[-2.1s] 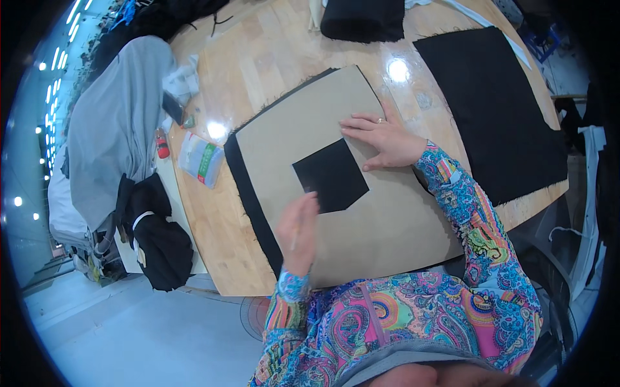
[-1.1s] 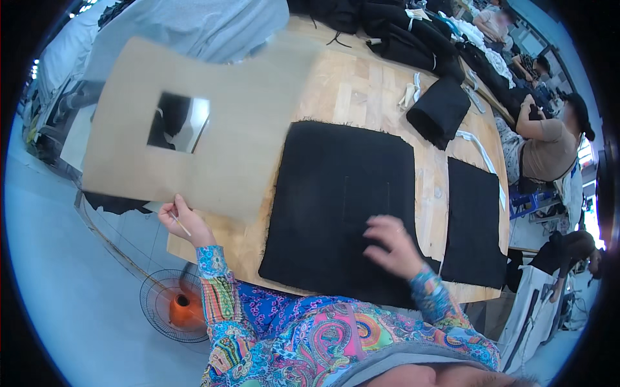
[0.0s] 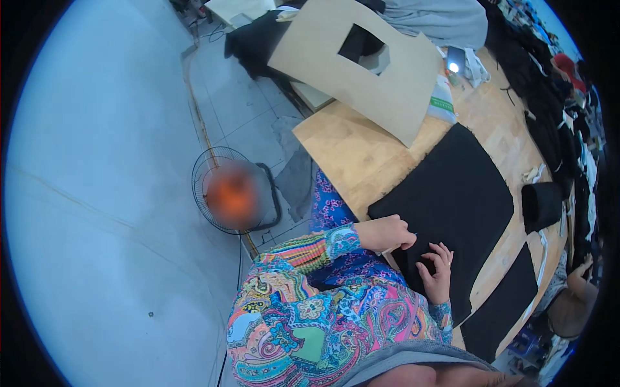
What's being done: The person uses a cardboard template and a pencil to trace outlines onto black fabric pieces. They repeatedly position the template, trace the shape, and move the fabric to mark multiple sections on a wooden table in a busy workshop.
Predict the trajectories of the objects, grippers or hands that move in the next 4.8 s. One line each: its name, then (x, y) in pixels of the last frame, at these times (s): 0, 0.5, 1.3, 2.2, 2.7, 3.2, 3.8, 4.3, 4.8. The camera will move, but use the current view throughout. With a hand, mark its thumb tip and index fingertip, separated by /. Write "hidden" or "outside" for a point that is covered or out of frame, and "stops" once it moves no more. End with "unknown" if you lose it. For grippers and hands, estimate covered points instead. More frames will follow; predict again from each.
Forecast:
cardboard template with pocket cutout: (386, 82) (386, 82) (386, 82) (386, 82) (386, 82) (386, 82) (386, 82) (379, 77) (376, 72)
thin marking pencil: (394, 249) (416, 241) (467, 257) (569, 273) (516, 258) (510, 225) (421, 165) (312, 115) (309, 98)
black fabric piece: (449, 213) (454, 216) (473, 309) (549, 340) (506, 317) (507, 309) stops
left hand: (398, 248)/(402, 247) (423, 245)/(420, 242) (479, 271)/(482, 263) (570, 275)/(576, 271) (521, 254)/(522, 257) (502, 235)/(507, 230) (328, 107)/(308, 101) (320, 104)/(307, 104) (316, 84)/(308, 82)
right hand: (419, 267)/(425, 258) (418, 251)/(426, 237) (542, 342)/(544, 337) unknown

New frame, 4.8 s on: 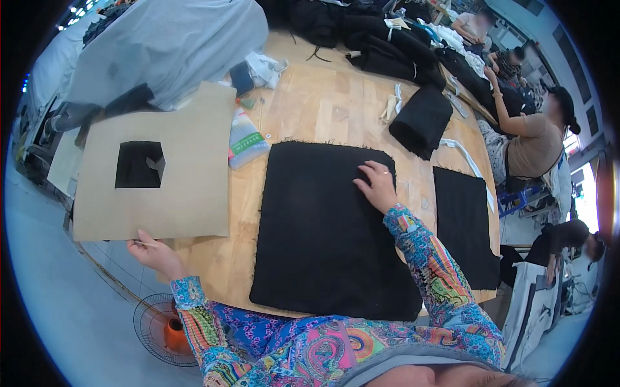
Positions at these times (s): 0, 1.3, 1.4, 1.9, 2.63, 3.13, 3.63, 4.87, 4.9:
cardboard template with pocket cutout: (174, 168) (210, 197) (210, 197) (210, 197) (210, 197) (213, 193) (156, 199) (349, 249) (349, 249)
thin marking pencil: (144, 244) (390, 297) (392, 297) (273, 272) hidden hidden (103, 288) (282, 199) (282, 200)
black fabric piece: (329, 232) (331, 225) (331, 226) (335, 233) (343, 223) stops
left hand: (139, 230)/(135, 230) (389, 302)/(389, 302) (393, 302)/(393, 301) (279, 255)/(271, 260) (210, 274)/(204, 276) (160, 253)/(158, 260) (123, 260)/(126, 281) (292, 200)/(283, 197) (292, 200)/(282, 197)
right hand: (358, 182)/(362, 168) (377, 166)/(381, 163) (381, 165)/(384, 162) (360, 199)/(365, 175) (316, 206)/(319, 176) (296, 239)/(296, 208) (316, 222)/(318, 190) (309, 176)/(312, 149) (305, 176)/(308, 150)

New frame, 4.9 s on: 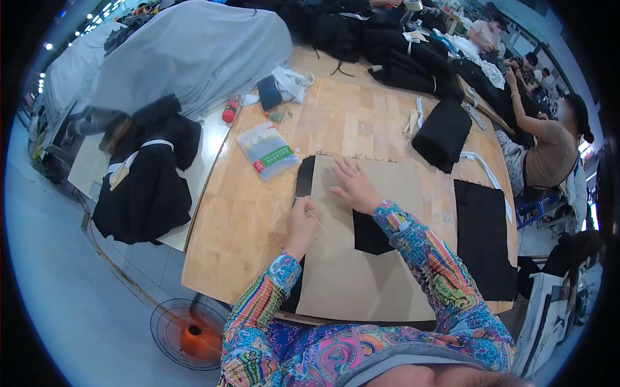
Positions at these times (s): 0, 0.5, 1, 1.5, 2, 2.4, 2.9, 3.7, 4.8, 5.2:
thin marking pencil: (309, 213) (308, 211) (308, 215) (309, 233) (300, 300) (299, 299) (299, 299) (299, 300) (304, 288) (318, 246)
left hand: (318, 213)/(309, 210) (320, 216)/(316, 203) (319, 215)/(312, 202) (319, 231)/(312, 226) (310, 294)/(300, 296) (308, 295)/(299, 296) (308, 294)/(298, 295) (307, 295)/(298, 295) (309, 286)/(304, 281) (325, 247)/(323, 235)

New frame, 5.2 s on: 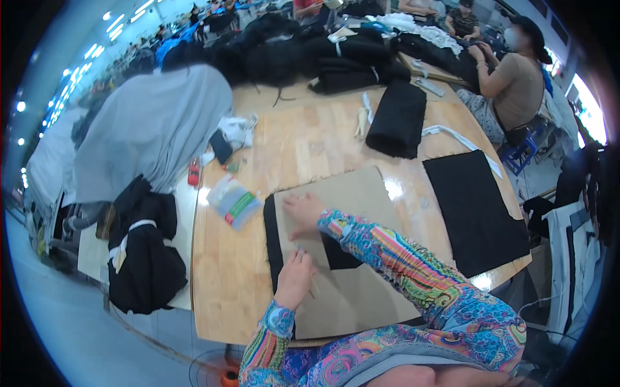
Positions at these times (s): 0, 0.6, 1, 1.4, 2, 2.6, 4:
thin marking pencil: (306, 272) (304, 269) (296, 235) (341, 221) (336, 225) (290, 237) (293, 238)
left hand: (313, 271)/(307, 261) (311, 273)/(303, 265) (320, 224)/(321, 223) (350, 220)/(348, 219) (349, 220)/(345, 219) (306, 233)/(304, 233) (306, 233)/(304, 233)
right hand: (292, 239)/(285, 206) (374, 240)/(366, 224) stops

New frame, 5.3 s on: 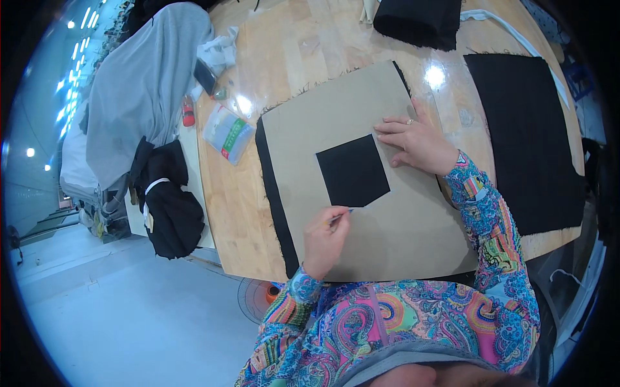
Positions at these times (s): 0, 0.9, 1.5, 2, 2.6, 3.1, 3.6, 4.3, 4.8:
thin marking pencil: (335, 220) (342, 221) (317, 218) (366, 211) (356, 219) (345, 225) (339, 215) (347, 147) (359, 166)
left hand: (343, 216)/(343, 210) (353, 213)/(353, 208) (327, 212)/(327, 206) (381, 201)/(380, 196) (371, 207)/(372, 201) (357, 216)/(357, 210) (354, 203)/(353, 197) (362, 140)/(360, 137) (372, 159)/(370, 155)

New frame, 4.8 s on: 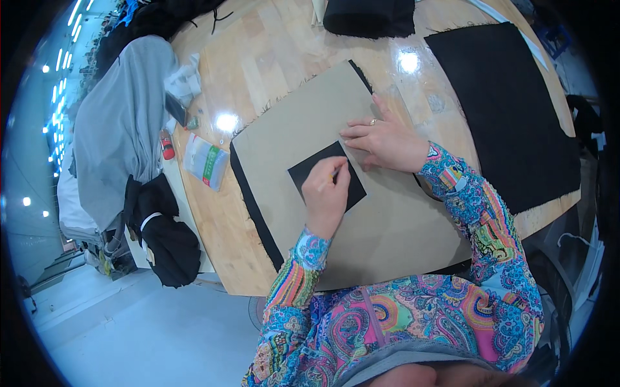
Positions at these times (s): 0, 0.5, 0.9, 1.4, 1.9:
cardboard template with pocket cutout: (352, 220) (352, 220) (352, 220) (329, 252) (305, 283)
thin marking pencil: (331, 174) (349, 214) (285, 233) (274, 249) (266, 276)
left hand: (344, 165)/(341, 161) (359, 201)/(358, 196) (297, 211)/(296, 204) (279, 237)/(268, 230) (288, 266)/(264, 262)
right hand: (369, 167)/(350, 144) (368, 169)/(349, 144) (367, 167)/(350, 144) (376, 169)/(354, 135) (384, 160)/(357, 113)

